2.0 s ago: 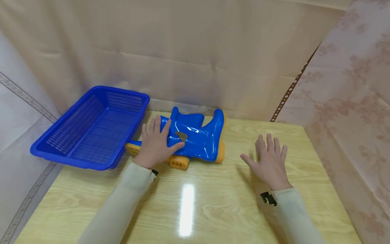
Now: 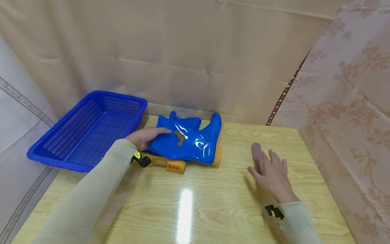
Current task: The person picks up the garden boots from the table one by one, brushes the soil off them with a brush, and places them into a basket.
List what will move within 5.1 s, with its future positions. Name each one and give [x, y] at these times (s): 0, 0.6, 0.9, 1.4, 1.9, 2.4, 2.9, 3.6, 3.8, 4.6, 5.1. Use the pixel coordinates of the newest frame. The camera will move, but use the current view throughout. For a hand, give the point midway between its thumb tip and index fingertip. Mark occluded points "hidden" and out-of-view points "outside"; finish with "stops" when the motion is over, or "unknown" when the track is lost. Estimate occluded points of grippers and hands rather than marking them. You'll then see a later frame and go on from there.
blue rubber boot with yellow sole: [193, 143] [194, 143] [194, 142] [205, 137] [205, 136] [214, 131] [214, 130] stops
pink cleaning brush: [257, 157] [257, 157] [257, 157] [257, 157] [257, 157] [257, 157] [258, 157] [255, 151] [262, 139] [231, 126] [230, 127]
brown piece of soil: [180, 138] [180, 138] [182, 137] [200, 129] [200, 129] [215, 126] [214, 125] stops
left hand: [167, 131] [168, 128] [170, 126] [177, 117] [189, 137] [201, 120] [200, 120] [196, 119] [195, 118] [198, 125] [196, 123]
right hand: [255, 159] [255, 161] [256, 161] [254, 162] [250, 159] [251, 158] [258, 162] [260, 161] [262, 149] [235, 131] [235, 132]

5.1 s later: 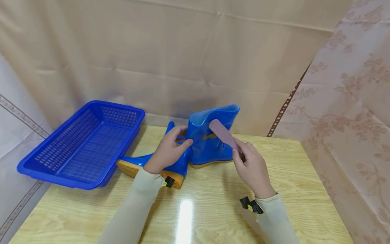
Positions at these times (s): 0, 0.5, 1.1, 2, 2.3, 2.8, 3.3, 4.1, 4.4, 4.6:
pink cleaning brush: [229, 140] [229, 142] [231, 143] [233, 139] [232, 138] [230, 140] [228, 143] [227, 144] [224, 147] [224, 148]
right hand: [234, 145] [233, 146] [236, 148] [239, 145] [238, 145] [235, 146] [233, 149] [232, 149] [228, 151] [228, 152]

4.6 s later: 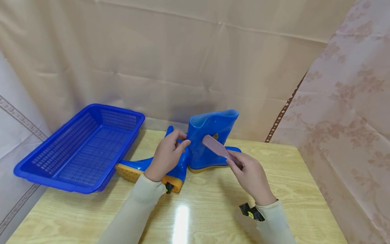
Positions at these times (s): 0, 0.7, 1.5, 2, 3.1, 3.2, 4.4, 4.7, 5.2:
brown piece of soil: [215, 137] [206, 142] [206, 143] [215, 139] [214, 139] [214, 139] [216, 138] [206, 142] [213, 141]

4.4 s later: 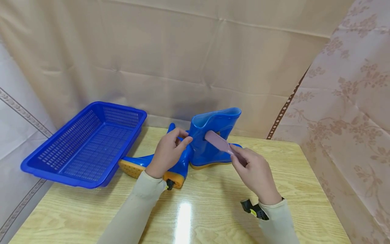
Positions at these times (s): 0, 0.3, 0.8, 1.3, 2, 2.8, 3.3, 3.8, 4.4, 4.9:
brown piece of soil: [217, 134] [207, 138] [214, 137] hidden hidden hidden [216, 137] [214, 141] [212, 147] [214, 147]

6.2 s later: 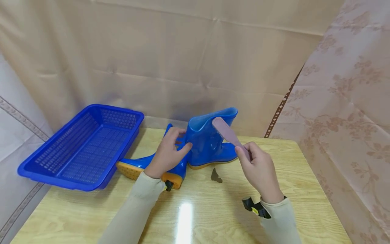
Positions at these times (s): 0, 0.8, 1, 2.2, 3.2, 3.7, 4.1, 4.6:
blue rubber boot with yellow sole: [209, 141] [210, 142] [210, 143] [216, 146] [234, 151] [229, 153] [229, 153] [236, 150]
pink cleaning brush: [232, 137] [232, 149] [234, 145] [242, 145] [264, 154] [257, 146] [256, 147] [259, 140]
left hand: [191, 137] [202, 137] [206, 142] [200, 157] [230, 175] [215, 138] [227, 135] [221, 135]
right hand: [238, 151] [241, 159] [241, 156] [251, 158] [263, 157] [259, 154] [259, 154] unknown

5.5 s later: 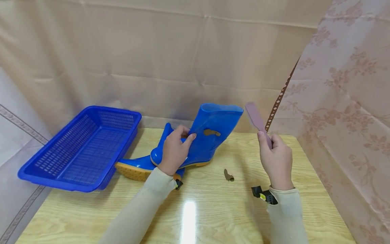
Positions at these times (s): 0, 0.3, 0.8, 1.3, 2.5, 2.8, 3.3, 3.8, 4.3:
pink cleaning brush: [259, 124] [242, 127] [221, 139] [226, 136] [221, 138] [220, 139] [221, 140] [224, 141] [218, 137]
right hand: [262, 142] [247, 142] [227, 147] [230, 141] [226, 142] [225, 145] [225, 144] [227, 145] [224, 143]

